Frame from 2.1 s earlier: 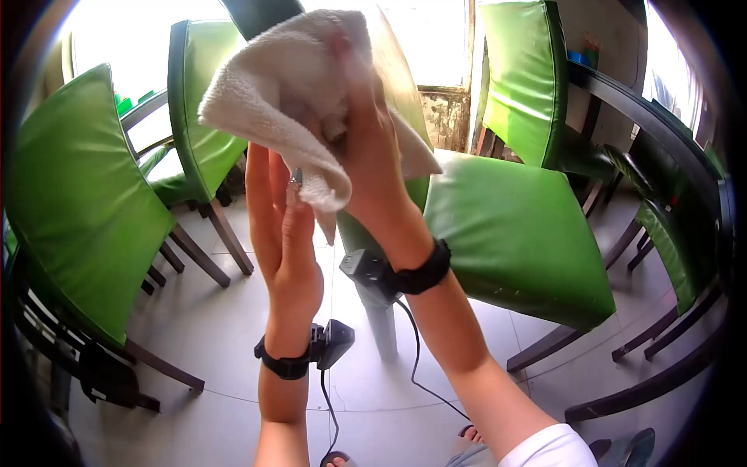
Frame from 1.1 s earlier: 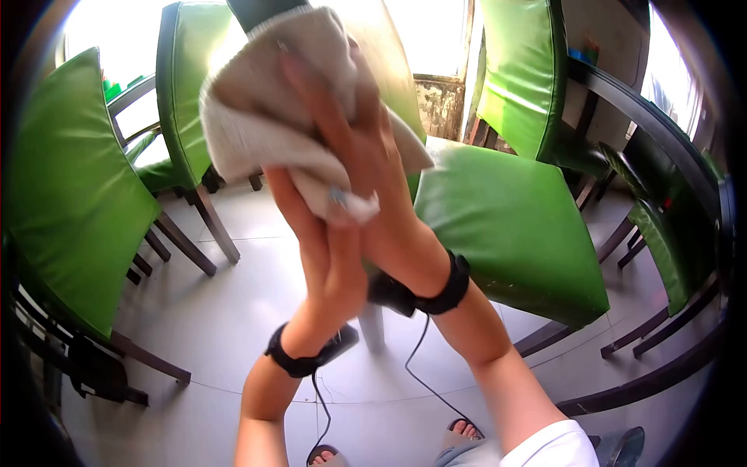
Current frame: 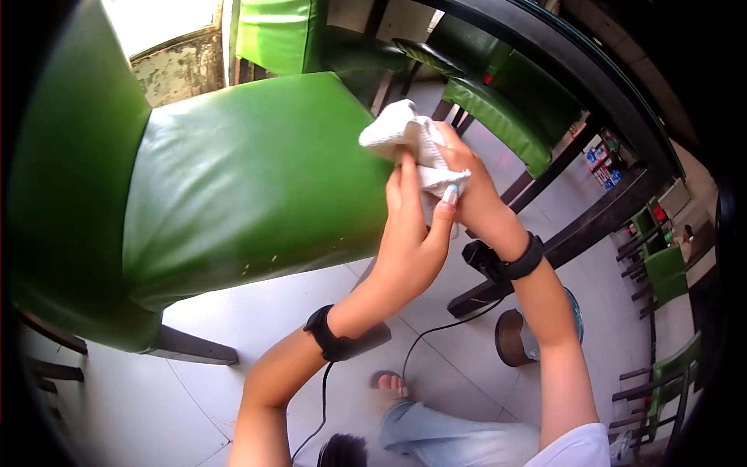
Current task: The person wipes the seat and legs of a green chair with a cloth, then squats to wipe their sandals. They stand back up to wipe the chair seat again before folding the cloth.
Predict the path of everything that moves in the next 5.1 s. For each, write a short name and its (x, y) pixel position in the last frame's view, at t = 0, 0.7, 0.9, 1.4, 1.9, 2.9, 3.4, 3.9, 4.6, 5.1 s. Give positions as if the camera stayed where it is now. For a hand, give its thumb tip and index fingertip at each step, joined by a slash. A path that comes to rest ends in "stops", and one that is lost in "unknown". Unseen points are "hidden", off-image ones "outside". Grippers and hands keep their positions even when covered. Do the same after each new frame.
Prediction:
white cloth: (414, 146) (356, 187) (357, 200) (391, 219) (411, 241) (365, 360) (378, 351) (369, 369) (352, 369) (395, 384)
left hand: (444, 202)/(410, 152) (336, 214)/(330, 189) (329, 280)/(336, 246) (311, 412)/(302, 407) (333, 411)/(324, 402) (246, 466)/(234, 465) (273, 427)/(271, 425) (335, 407)/(338, 389) (327, 414)/(332, 407) (357, 402)/(370, 392)
right hand: (419, 171)/(413, 145) (359, 182)/(354, 141) (362, 180)/(362, 139) (395, 188)/(395, 145) (418, 216)/(409, 172) (366, 386)/(350, 391) (377, 375)/(364, 381) (367, 398)/(354, 401) (358, 403)/(346, 405) (397, 384)/(378, 390)

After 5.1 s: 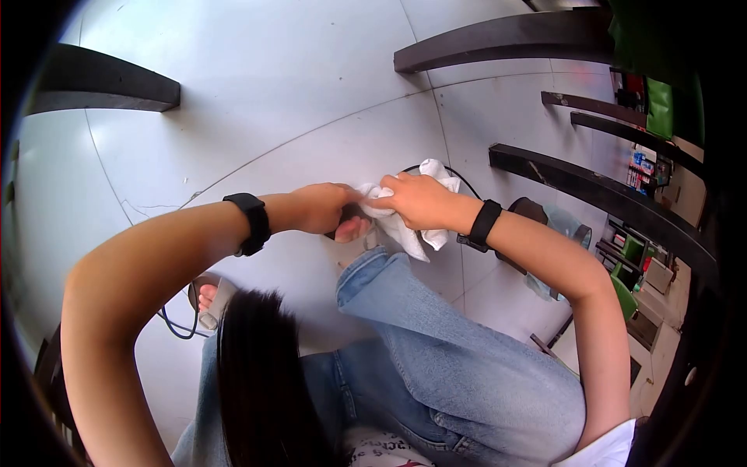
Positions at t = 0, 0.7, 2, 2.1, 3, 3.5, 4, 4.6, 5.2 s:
white cloth: (399, 210) (375, 166) (195, 248) (184, 259) (247, 225) (275, 217) (271, 220) (263, 221) (213, 237)
left hand: (338, 216)/(361, 206) (288, 220)/(300, 225) (182, 330)/(181, 327) (185, 306)/(185, 304) (195, 292)/(196, 273) (201, 291)/(204, 265) (198, 271)/(193, 256) (211, 254)/(205, 251) (182, 274)/(179, 274)
right hand: (401, 211)/(372, 206) (357, 206)/(335, 202) (191, 294)/(178, 297) (184, 287)/(178, 288) (227, 227)/(224, 229) (257, 213)/(251, 220) (251, 212)/(246, 219) (246, 213)/(233, 221) (206, 247)/(197, 250)

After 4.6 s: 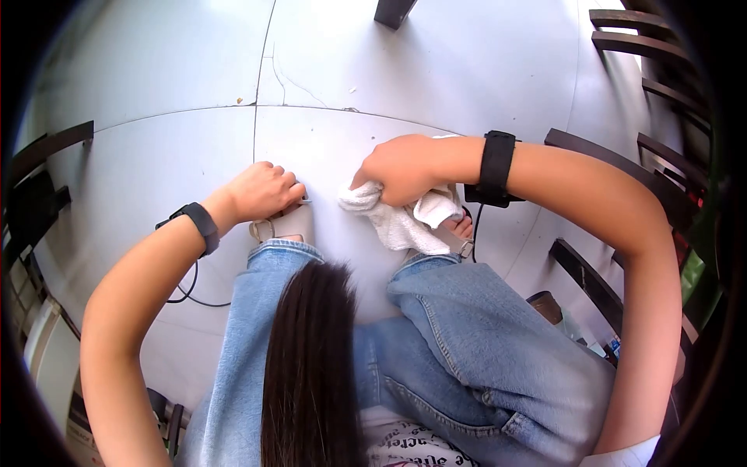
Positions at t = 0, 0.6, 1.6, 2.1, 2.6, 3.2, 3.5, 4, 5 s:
white cloth: (403, 212) (315, 186) (392, 245) (494, 42) outside (653, 56) hidden (704, 280) (611, 243)
left hand: (292, 200)/(287, 192) (239, 199)/(235, 197) (242, 201)/(241, 200) (379, 103)/(420, 31) (501, 13)/outside (652, 272)/(656, 113) unknown
right hand: (397, 193)/(360, 187) (300, 191)/(283, 186) (386, 240)/(351, 235) (527, 30)/(525, 5) outside unknown

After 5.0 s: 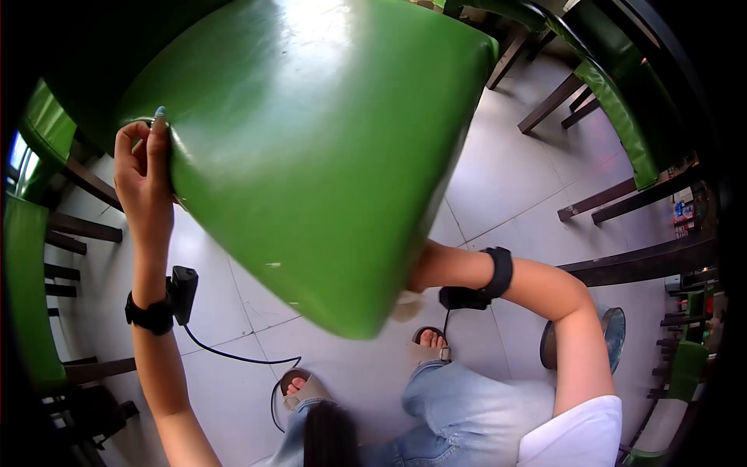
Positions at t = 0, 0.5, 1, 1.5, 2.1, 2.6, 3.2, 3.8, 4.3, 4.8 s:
white cloth: (406, 304) (259, 346) (373, 106) (168, 161) (453, 81) (189, 153) (375, 36) (233, 163) (289, 131) (387, 62)
green padded chair with dark legs: (315, 134) (226, 124) stops
left hand: (152, 124)/(161, 125) (78, 291)/(70, 237) (148, 216)/(137, 177) (184, 211)/(152, 182) (182, 201)/(159, 162) (188, 208)/(162, 171) (192, 202)/(158, 161) (185, 196)/(151, 167) (192, 206)/(156, 165) (185, 203)/(157, 164)
right hand: (351, 267)/(341, 250) (307, 365)/(297, 361) (440, 108)/(416, 69) (199, 238)/(201, 228) (449, 42)/(465, 14) (199, 166)/(177, 132) (338, 19)/(335, 14) (276, 172)/(256, 150) (340, 122)/(326, 101) (413, 61)/(408, 39)

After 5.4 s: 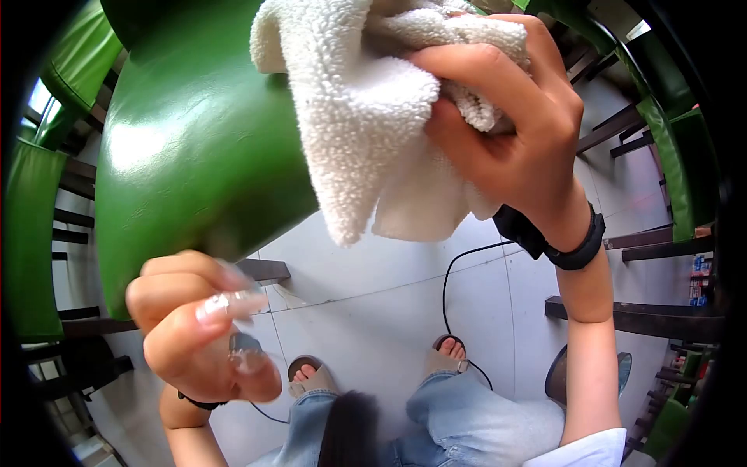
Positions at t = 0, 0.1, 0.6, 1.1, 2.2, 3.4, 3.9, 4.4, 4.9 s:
white cloth: (373, 105) (397, 114) (526, 110) (403, 337) (582, 99) (457, 42) (323, 100) (392, 33) (448, 69)
left hand: (257, 334)/(221, 285) (270, 311)/(270, 266) (320, 288)/(314, 260) (317, 307)/(297, 288) (289, 250)/(216, 148) (278, 303)/(234, 185) (279, 394)/(261, 279) (274, 373)/(264, 276) (286, 342)/(262, 300)
right hand: (424, 80)/(419, 50) (449, 86)/(443, 56) (547, 103)/(555, 83) (419, 334)/(384, 302) (574, 118)/(605, 62) outside (294, 22)/(297, 10) outside (480, 49)/(471, 19)

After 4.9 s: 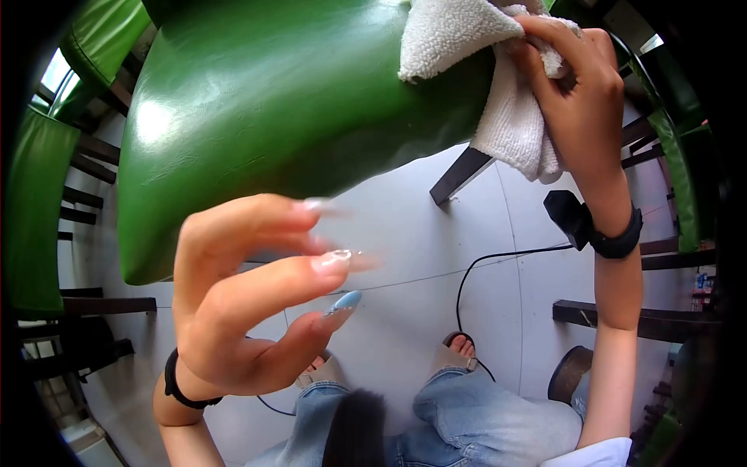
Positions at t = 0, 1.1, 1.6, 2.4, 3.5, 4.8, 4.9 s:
white cloth: (490, 64) (431, 294) (520, 67) (549, 82) (575, 108) (403, 193) (404, 190)
left hand: (338, 306)/(329, 250) (370, 292)/(421, 258) (363, 171)/(333, 89) (339, 203)/(335, 95) (343, 247)/(357, 185) (357, 265)/(379, 227) (362, 263)/(386, 224)
right hand: (519, 50)/(514, 22) (424, 281)/(415, 252) (529, 99)/(527, 39) (511, 2)/outside (614, 98)/(599, 78) (436, 203)/(418, 193) (448, 207)/(430, 195)

